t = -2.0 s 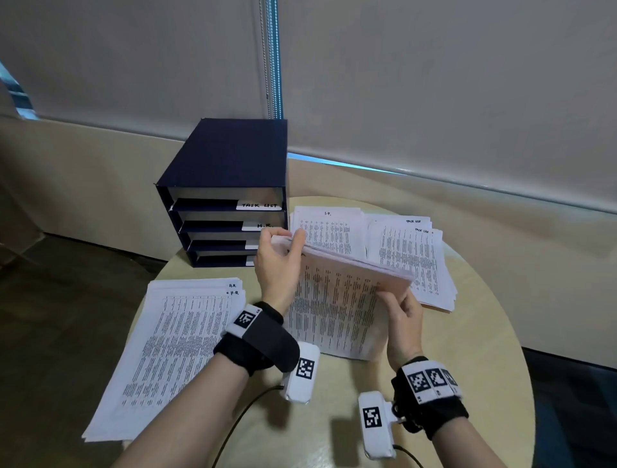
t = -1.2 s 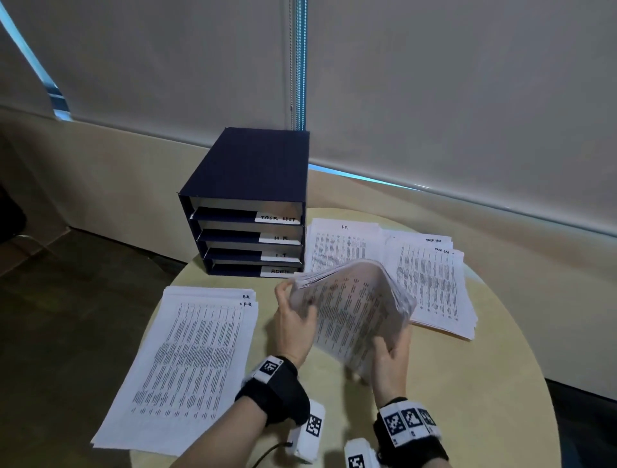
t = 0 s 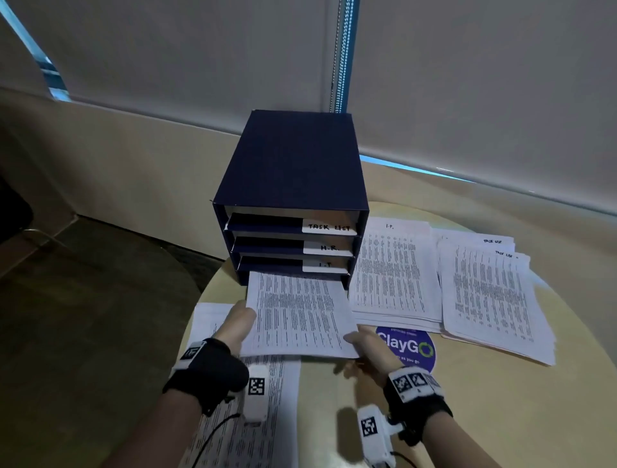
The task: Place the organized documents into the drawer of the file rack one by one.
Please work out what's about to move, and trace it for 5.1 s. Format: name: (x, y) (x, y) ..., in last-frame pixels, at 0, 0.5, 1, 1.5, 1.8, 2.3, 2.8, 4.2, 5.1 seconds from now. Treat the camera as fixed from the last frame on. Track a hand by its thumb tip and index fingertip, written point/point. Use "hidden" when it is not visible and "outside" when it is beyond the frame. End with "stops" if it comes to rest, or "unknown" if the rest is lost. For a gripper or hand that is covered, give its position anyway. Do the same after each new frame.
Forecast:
paper stack marked Admin: (299, 311) (300, 285) hidden hidden hidden hidden hidden hidden hidden
paper stack marked H.R.: (275, 391) (275, 391) (275, 391) (275, 391) (261, 393) (317, 395) (382, 335) (323, 332) (302, 267)
left hand: (250, 316)/(260, 308) (288, 292)/(289, 296) (303, 279)/(304, 275) (207, 328)/(183, 325) (224, 369)/(192, 364) (280, 349)/(256, 349) (334, 337)/(323, 321) (276, 365)/(265, 348) (227, 279)/(256, 282)
right hand: (345, 340)/(340, 336) (337, 304)/(335, 312) (350, 347)/(345, 350) (320, 378)/(318, 377) (296, 378)/(297, 383) (366, 379)/(358, 364) (411, 334)/(424, 309) (379, 338)/(372, 339) (353, 296)/(353, 290)

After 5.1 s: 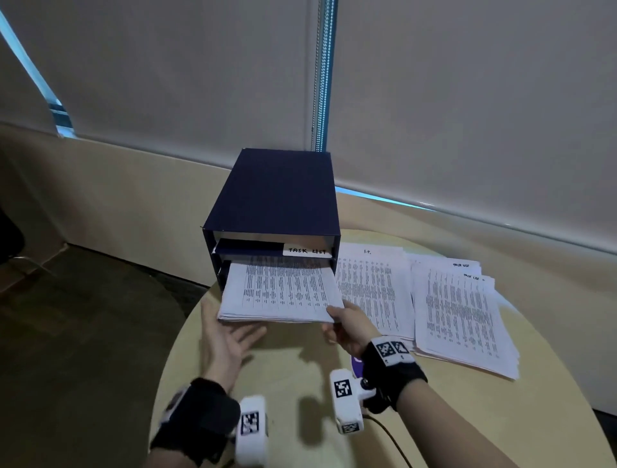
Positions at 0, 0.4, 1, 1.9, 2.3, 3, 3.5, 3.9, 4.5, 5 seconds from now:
paper stack marked I.T.: (373, 290) (373, 290) (373, 290) (382, 296) (384, 319) (385, 348) (384, 369) (387, 370) (314, 375) (278, 340)
left hand: (212, 297)/(239, 301) (272, 287)/(280, 290) (304, 296)/(307, 293) (356, 294)/(354, 285) (369, 331)/(374, 302) (347, 349)/(350, 329) (352, 342)/(342, 326) (341, 350)/(339, 338) (268, 396)/(265, 376) (228, 345)/(239, 337)
right hand: (329, 313)/(329, 308) (337, 324)/(336, 328) (406, 334)/(402, 338) (426, 326)/(419, 332) (418, 343)/(398, 350) (428, 372)/(433, 346) (453, 363)/(448, 321) (473, 348)/(470, 331) (361, 369)/(354, 357) (318, 347)/(317, 345)

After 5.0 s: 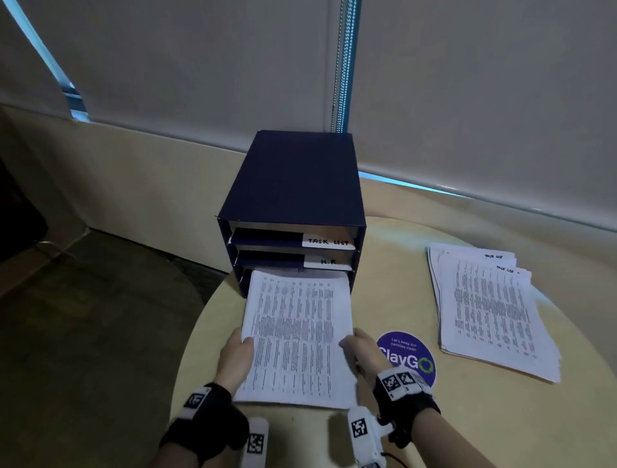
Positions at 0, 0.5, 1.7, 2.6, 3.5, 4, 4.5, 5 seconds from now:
paper stack marked I.T.: (297, 335) (294, 291) hidden hidden hidden hidden hidden hidden
paper stack marked Task List: (493, 312) (493, 312) (478, 310) (419, 413) (422, 358) (426, 357) (427, 357) (419, 344)
left hand: (246, 339)/(257, 330) (273, 309)/(280, 312) (443, 312)/(445, 312) (371, 415)/(367, 401) (412, 350)/(366, 312) (398, 327)/(357, 294) (392, 277)/(383, 297) (392, 336)/(366, 304)
right hand: (340, 343)/(339, 340) (336, 317)/(330, 306) (520, 333)/(525, 340) (484, 457)/(473, 426) (479, 385)/(490, 364) (520, 367)/(511, 318) (513, 360)/(514, 315) (486, 373)/(496, 343)

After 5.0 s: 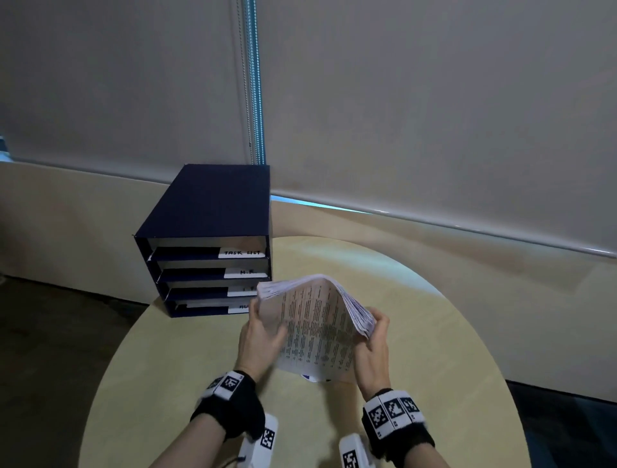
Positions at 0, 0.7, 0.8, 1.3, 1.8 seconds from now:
paper stack marked Task List: (316, 328) (214, 319) (211, 314) (209, 262) hidden
left hand: (290, 322)/(269, 299) (159, 328)/(170, 318) (154, 318)/(165, 308) (155, 265)/(180, 269) (209, 253)/(212, 239)
right hand: (358, 338)/(361, 312) (260, 311)/(257, 302) (257, 308)/(259, 301) (254, 279)/(248, 275) (298, 328)/(293, 337)

